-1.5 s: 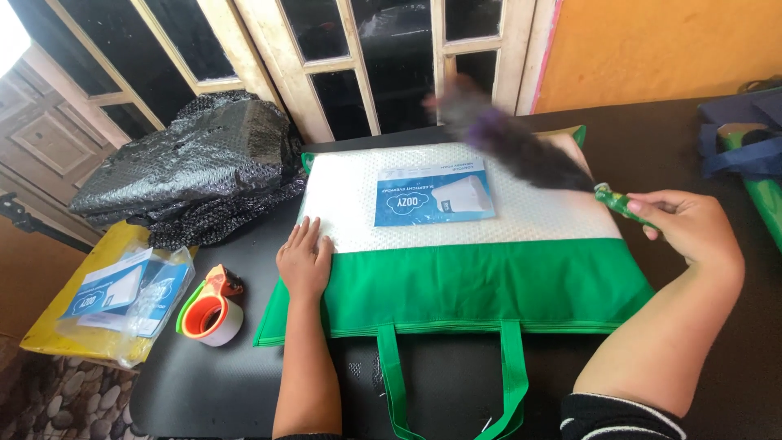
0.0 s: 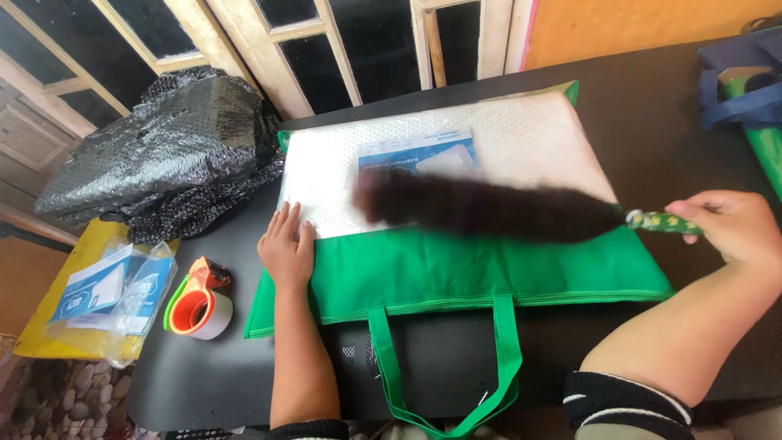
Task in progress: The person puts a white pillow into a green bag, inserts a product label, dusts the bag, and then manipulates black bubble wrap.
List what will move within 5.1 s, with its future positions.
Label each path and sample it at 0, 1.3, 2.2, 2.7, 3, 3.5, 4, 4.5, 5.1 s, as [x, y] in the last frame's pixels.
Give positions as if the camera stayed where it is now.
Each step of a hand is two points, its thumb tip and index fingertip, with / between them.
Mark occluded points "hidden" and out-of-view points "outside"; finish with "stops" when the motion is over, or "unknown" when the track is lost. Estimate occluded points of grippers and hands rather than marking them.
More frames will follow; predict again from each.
green bag with white pillow: [446, 220] [446, 220] [433, 199] [422, 151] [414, 139] [440, 181] [434, 183] [437, 176] [437, 176]
feather duster with green handle: [525, 210] [649, 145] [679, 200] [679, 200] [679, 200] [679, 200] [679, 200] [595, 82] [441, 125]
left hand: [305, 225]/[299, 204] [293, 226]/[282, 211] [236, 265]/[206, 231] [294, 230]/[261, 206] [273, 236]/[229, 227] [271, 238]/[275, 256] [261, 238]/[270, 234] [262, 237]/[274, 231] [269, 232]/[274, 227]
right hand: [675, 201]/[674, 208] [715, 195]/[716, 202] [653, 193]/[645, 160] [590, 193]/[612, 145] [594, 189]/[611, 150] [597, 178]/[606, 212] [672, 217]/[713, 207] [605, 197]/[597, 145] [507, 177]/[509, 158]

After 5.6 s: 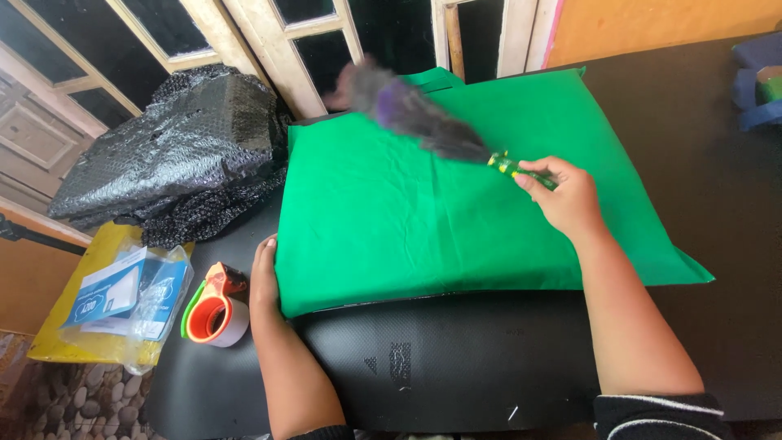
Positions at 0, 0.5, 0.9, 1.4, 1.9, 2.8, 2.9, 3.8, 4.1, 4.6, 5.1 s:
feather duster with green handle: [446, 132] [424, 158] [454, 233] [492, 151] [557, 114] [531, 211] [556, 170] [597, 107] [527, 207] [609, 112] [625, 113]
left hand: [275, 241]/[281, 236] [276, 239]/[282, 235] [274, 242]/[284, 233] [274, 241]/[283, 232] [270, 254]/[277, 245] [258, 264]/[264, 253] [253, 263]/[260, 253] [253, 262]/[258, 252] [254, 263]/[259, 253] [251, 262]/[255, 251] [247, 259]/[251, 248]
right hand: [518, 179]/[522, 168] [516, 187]/[518, 173] [583, 198]/[576, 190] [625, 178]/[623, 169] [648, 154]/[652, 157] [678, 182]/[688, 197] [700, 173]/[713, 197] [703, 154]/[709, 186] [671, 180]/[683, 200] [722, 157]/[734, 189] [741, 158]/[741, 187]

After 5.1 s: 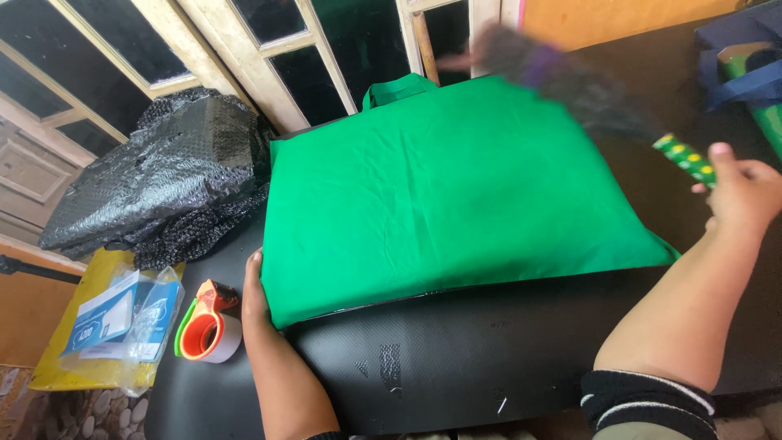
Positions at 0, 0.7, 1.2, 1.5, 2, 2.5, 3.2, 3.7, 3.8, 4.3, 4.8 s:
green bag with white pillow: [434, 196] [437, 197] [638, 146] [735, 155] [618, 160] stops
feather duster with green handle: [601, 106] [727, 120] [727, 120] hidden hidden hidden hidden hidden hidden hidden hidden
crumpled black bubble wrap sheet: [198, 235] [198, 235] [198, 235] [198, 235] [198, 235] [198, 235] [198, 235] [180, 220] [173, 210] [227, 232] [224, 225]
folded black bubble wrap bundle: [159, 171] [159, 171] [159, 171] [159, 171] [159, 171] [159, 171] [159, 171] [113, 206] [82, 210] [159, 197] [159, 197]
left hand: [238, 280]/[241, 268] [270, 261]/[271, 250] [437, 216]/[427, 203] [570, 202]/[538, 188] [539, 250]/[534, 226] [278, 245]/[293, 239] [238, 268]/[245, 264] [238, 266]/[244, 262] [237, 263]/[243, 257] [261, 232]/[248, 249] [243, 238]/[201, 256]
right hand: [719, 142]/[721, 171] [649, 188]/[632, 213] outside outside outside [616, 168]/[617, 160] [279, 236]/[267, 234] [226, 191]/[215, 183] [218, 171]/[207, 158] [289, 257]/[283, 242] [294, 238]/[291, 234]

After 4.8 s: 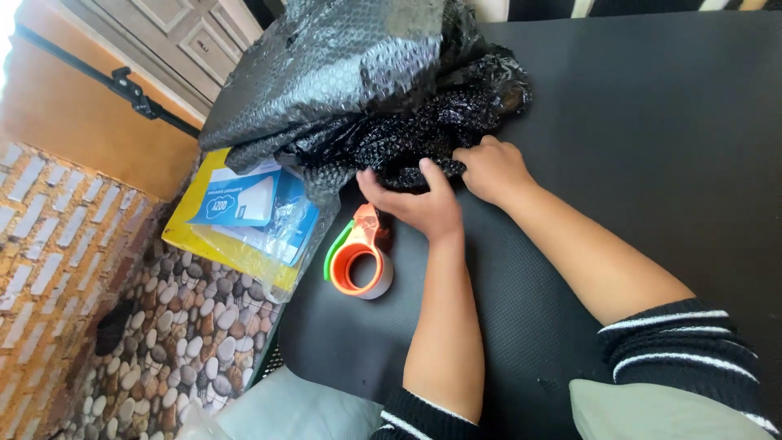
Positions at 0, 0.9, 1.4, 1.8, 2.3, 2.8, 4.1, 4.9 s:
crumpled black bubble wrap sheet: [409, 137] [498, 172] [599, 223] [668, 237] [737, 233] [519, 226] [555, 280] [630, 246]
folded black bubble wrap bundle: [336, 71] [344, 76] [359, 96] [429, 101] stops
left hand: [427, 161]/[373, 169] [425, 134]/[403, 137] [450, 141]/[439, 142] [557, 225]/[537, 177] [551, 214]/[556, 205] [405, 196]/[349, 168] [576, 366]/[567, 355] [555, 247]/[562, 168]
right hand: [463, 171]/[457, 163] [565, 238]/[539, 225] outside/[743, 258] [734, 371]/[679, 341] [710, 357]/[681, 298] outside [674, 326]/[637, 300] outside

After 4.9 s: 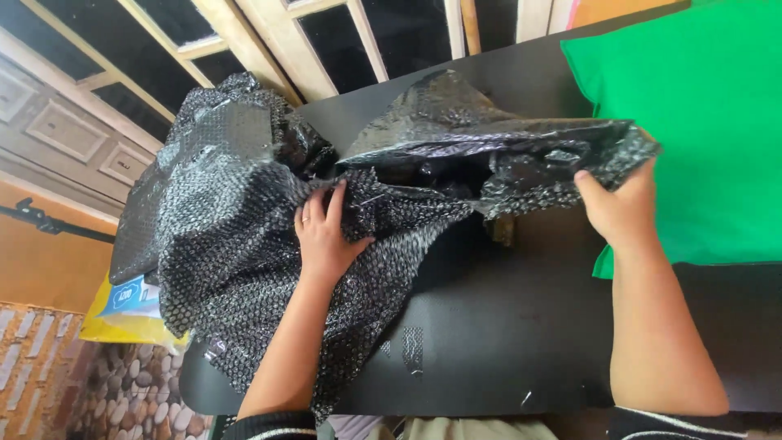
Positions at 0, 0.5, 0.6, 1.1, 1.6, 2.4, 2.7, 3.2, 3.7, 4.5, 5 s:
crumpled black bubble wrap sheet: [373, 220] [379, 227] [379, 229] [373, 237] [371, 237] [363, 238] stops
left hand: [371, 240]/[341, 184] [372, 268]/[343, 198] [369, 270]/[345, 202] [450, 272]/[445, 240] [448, 261]/[458, 227] [449, 246]/[428, 239] [440, 242]/[425, 236] stops
right hand: [587, 170]/[627, 132] [590, 169]/[628, 126] [595, 167]/[635, 125] [494, 248]/[490, 228] [500, 229]/[498, 227] [484, 251]/[482, 247] [461, 259]/[462, 243] [470, 236]/[468, 238] [475, 234]/[476, 239] [450, 238]/[447, 237] [461, 231]/[458, 230]

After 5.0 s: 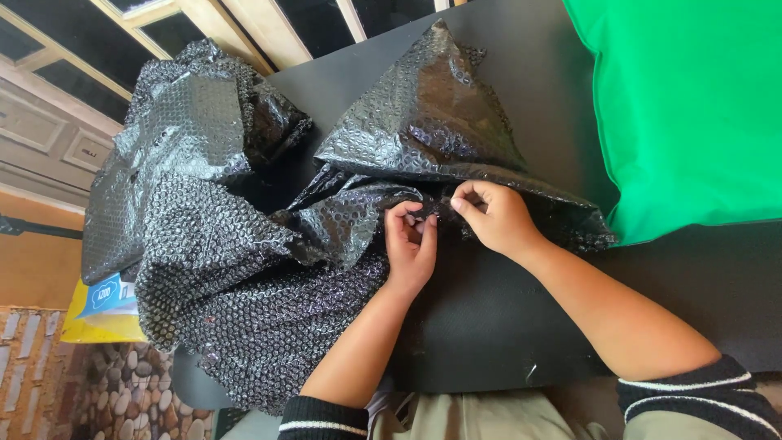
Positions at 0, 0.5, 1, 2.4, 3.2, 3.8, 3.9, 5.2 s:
left hand: [431, 218]/[419, 210] [418, 215]/[393, 219] [435, 215]/[402, 212] [425, 215]/[415, 218] [421, 207]/[417, 200] [439, 214]/[435, 205] stops
right hand: [458, 202]/[455, 201] [454, 197]/[454, 200] [452, 209]/[451, 209] [444, 213]/[447, 204] [448, 200]/[448, 198] [446, 214]/[454, 223] [446, 211]/[453, 221] [451, 221]/[458, 224]

